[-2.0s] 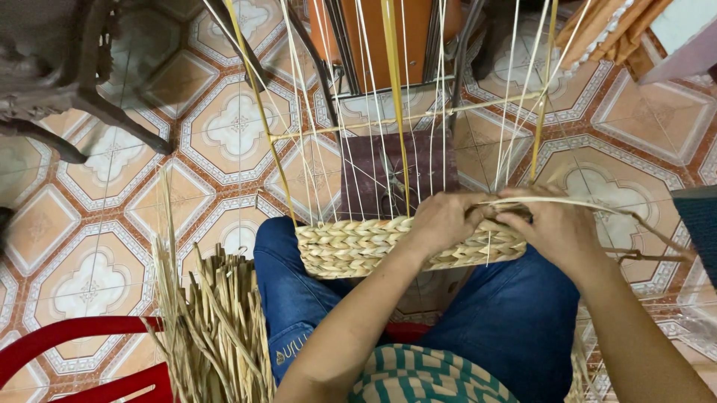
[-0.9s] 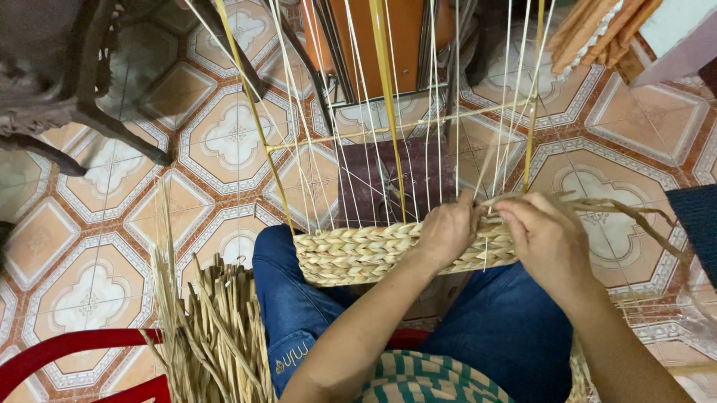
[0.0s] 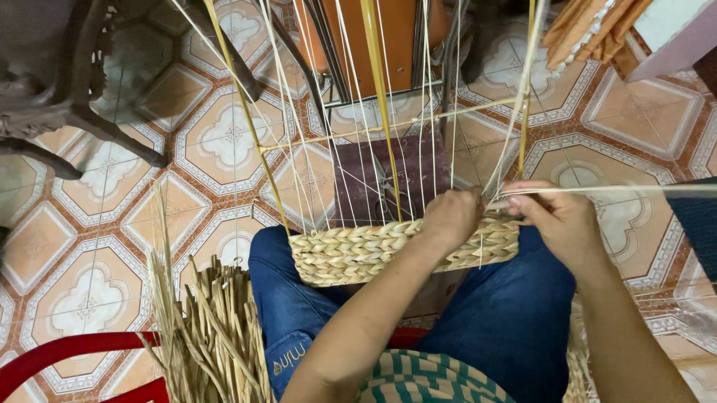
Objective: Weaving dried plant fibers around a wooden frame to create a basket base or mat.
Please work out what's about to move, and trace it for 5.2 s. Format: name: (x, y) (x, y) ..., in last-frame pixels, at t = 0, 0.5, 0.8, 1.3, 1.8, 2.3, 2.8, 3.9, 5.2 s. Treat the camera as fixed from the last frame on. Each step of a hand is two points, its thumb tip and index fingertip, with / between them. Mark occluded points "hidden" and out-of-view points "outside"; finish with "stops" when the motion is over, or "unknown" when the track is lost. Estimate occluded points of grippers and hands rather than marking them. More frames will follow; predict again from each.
dried fiber weaving strand: (521, 215) (535, 234) (585, 215) (540, 210) (592, 198) (542, 256) (541, 250) (534, 230) (543, 229)
left hand: (479, 211)/(474, 210) (489, 200)/(488, 204) (486, 208)/(477, 198) (506, 217)/(496, 214) (490, 212)/(492, 201) (498, 206)/(495, 206) (488, 196)/(487, 195) (508, 199)/(497, 199) (521, 216)/(527, 192)
right hand: (518, 199)/(510, 188) (522, 220)/(531, 230) (510, 242)/(524, 221) (540, 220)/(528, 208) (512, 183)/(509, 178) (539, 207)/(538, 193) (548, 210)/(554, 196) (531, 178)/(524, 158) (557, 207)/(549, 202)

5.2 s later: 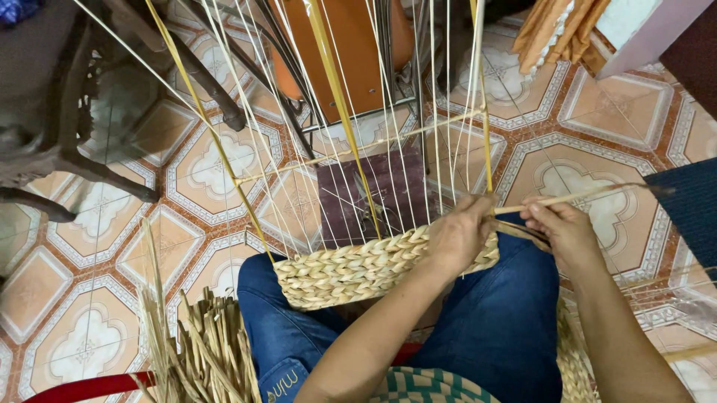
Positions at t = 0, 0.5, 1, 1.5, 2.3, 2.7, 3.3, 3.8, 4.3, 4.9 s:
dried fiber weaving strand: (521, 231) (504, 224) (492, 210) (508, 221) (475, 311) (486, 304) (476, 297) (454, 244) (398, 262) (345, 272)
left hand: (496, 221)/(500, 196) (502, 206)/(497, 204) (485, 211)/(476, 203) (473, 198)/(475, 193) (436, 287)/(456, 288) (478, 208)/(477, 205) (428, 229)/(432, 225) (436, 272)/(435, 263) (349, 296)/(341, 315) (441, 233)/(442, 231)
right hand: (535, 207)/(527, 202) (512, 237)/(504, 224) (503, 205)/(500, 196) (492, 222)/(490, 212) (486, 214)/(477, 197) (492, 207)/(486, 200) (479, 208)/(474, 206) (480, 203)/(478, 201) (480, 203)/(477, 200) (479, 220)/(469, 204)

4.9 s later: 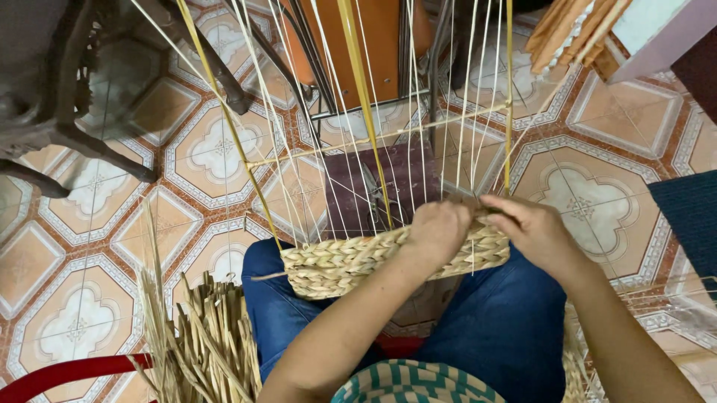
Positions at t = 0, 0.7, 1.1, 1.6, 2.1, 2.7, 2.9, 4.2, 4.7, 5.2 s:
woven basket panel on frame: (390, 246) (389, 247) (371, 251) (367, 251) (379, 246) (379, 246) (373, 250) (392, 249) (392, 249) (385, 252)
dried fiber weaving strand: (353, 264) (392, 192) (353, 188) (335, 222) (310, 217) (325, 267) (332, 279) (377, 312) stops
thin pale reed strip: hidden hidden hidden hidden hidden hidden hidden hidden (126, 282) (278, 257)
left hand: (451, 230)/(452, 228) (466, 189)/(471, 200) (442, 216)/(445, 180) (428, 233)/(427, 223) (428, 239)/(441, 223) (462, 209)/(459, 214) (453, 213)/(454, 208) (203, 300)/(199, 303) (150, 298)/(151, 299) unknown
right hand: (492, 219)/(482, 202) (484, 205)/(478, 202) (473, 209)/(467, 207) (476, 200)/(476, 198) (487, 199)/(480, 195) (474, 204)/(469, 197) (457, 212)/(453, 210) unknown

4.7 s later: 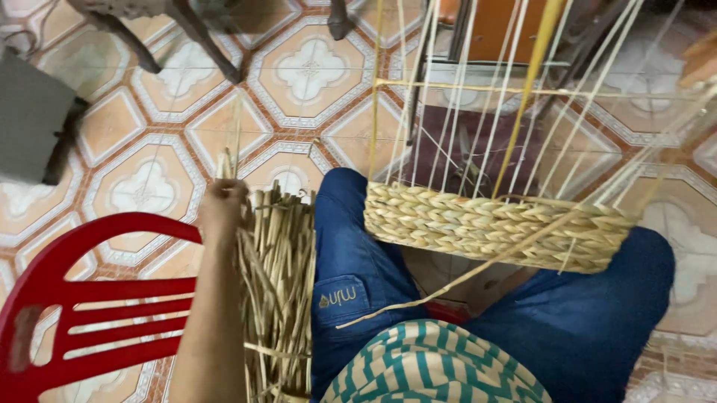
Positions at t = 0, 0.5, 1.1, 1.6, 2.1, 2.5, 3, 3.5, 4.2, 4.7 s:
woven basket panel on frame: (491, 221) (485, 223) (477, 223) (476, 223) (511, 238) (459, 217) (458, 220) (466, 220) (503, 238) (498, 242)
dried fiber weaving strand: (470, 273) (470, 273) (416, 216) (414, 219) (390, 223) (396, 236) (392, 273) (399, 265) (421, 182) (464, 108)
thin pale reed strip: (232, 162) (390, 188) (680, 235) (690, 230) (659, 108) (661, 82) (661, 82) hidden hidden hidden

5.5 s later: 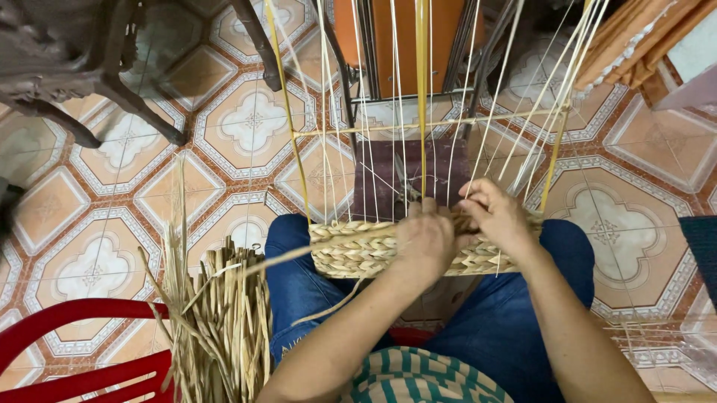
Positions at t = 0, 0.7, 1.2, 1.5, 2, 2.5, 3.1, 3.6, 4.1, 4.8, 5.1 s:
woven basket panel on frame: (390, 241) (445, 252) (442, 247) (432, 242) (448, 244) (434, 245) (428, 244) (425, 241) (429, 242) (427, 247) (423, 248)
dried fiber weaving strand: (325, 244) (333, 267) (330, 302) (325, 306) (334, 296) (330, 204) (454, 102) (325, 274) (317, 270) (309, 306) (401, 247)
left hand: (463, 234)/(432, 225) (456, 211)/(448, 211) (458, 215)/(466, 213) (423, 216)/(424, 211) (439, 241)/(431, 221) (435, 213)/(422, 213) (428, 180)/(444, 192) (416, 225)/(406, 215) (411, 241)/(418, 224) (415, 205)/(418, 184) (422, 192)/(418, 177)
right hand: (468, 200)/(467, 194) (454, 209)/(453, 206) (453, 208)/(449, 206) (452, 216)/(446, 211) (455, 208)/(452, 202) (436, 215)/(434, 211) (451, 211)/(445, 205) (438, 217)/(434, 211) (449, 206)/(447, 202) (438, 207)/(442, 196) (433, 214)/(430, 214)

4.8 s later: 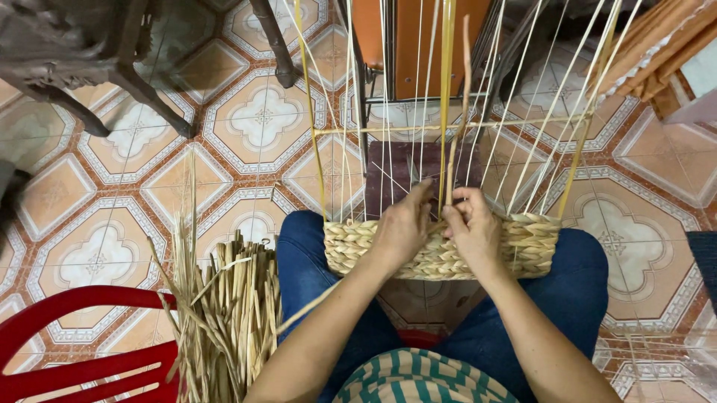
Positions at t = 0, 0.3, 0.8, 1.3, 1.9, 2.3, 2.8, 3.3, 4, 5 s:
woven basket panel on frame: (437, 246) (432, 248) (434, 246) (425, 246) (418, 245) (419, 244) (426, 247) (442, 243) stops
dried fiber weaving strand: (317, 300) (410, 246) (406, 256) (363, 295) (356, 298) (361, 295) (362, 297) (364, 293) (357, 248) (354, 238)
long dried fiber stalk: hidden hidden hidden hidden (226, 327) (233, 320) (173, 341) (229, 308) (289, 273) (283, 258)
left hand: (427, 204)/(432, 183) (435, 191)/(431, 176) (381, 232)/(380, 233) (256, 240)/(254, 230) (242, 264)/(237, 266) (248, 261)/(239, 267) (114, 251)/(137, 252) unknown
right hand: (449, 207)/(453, 196) (442, 215)/(440, 214) (459, 213)/(451, 200) (441, 247)/(434, 226) (429, 251)/(421, 229) (431, 252)/(423, 229) (437, 253)/(428, 232) (484, 234)/(482, 219) (451, 214)/(451, 202) (459, 211)/(454, 198)

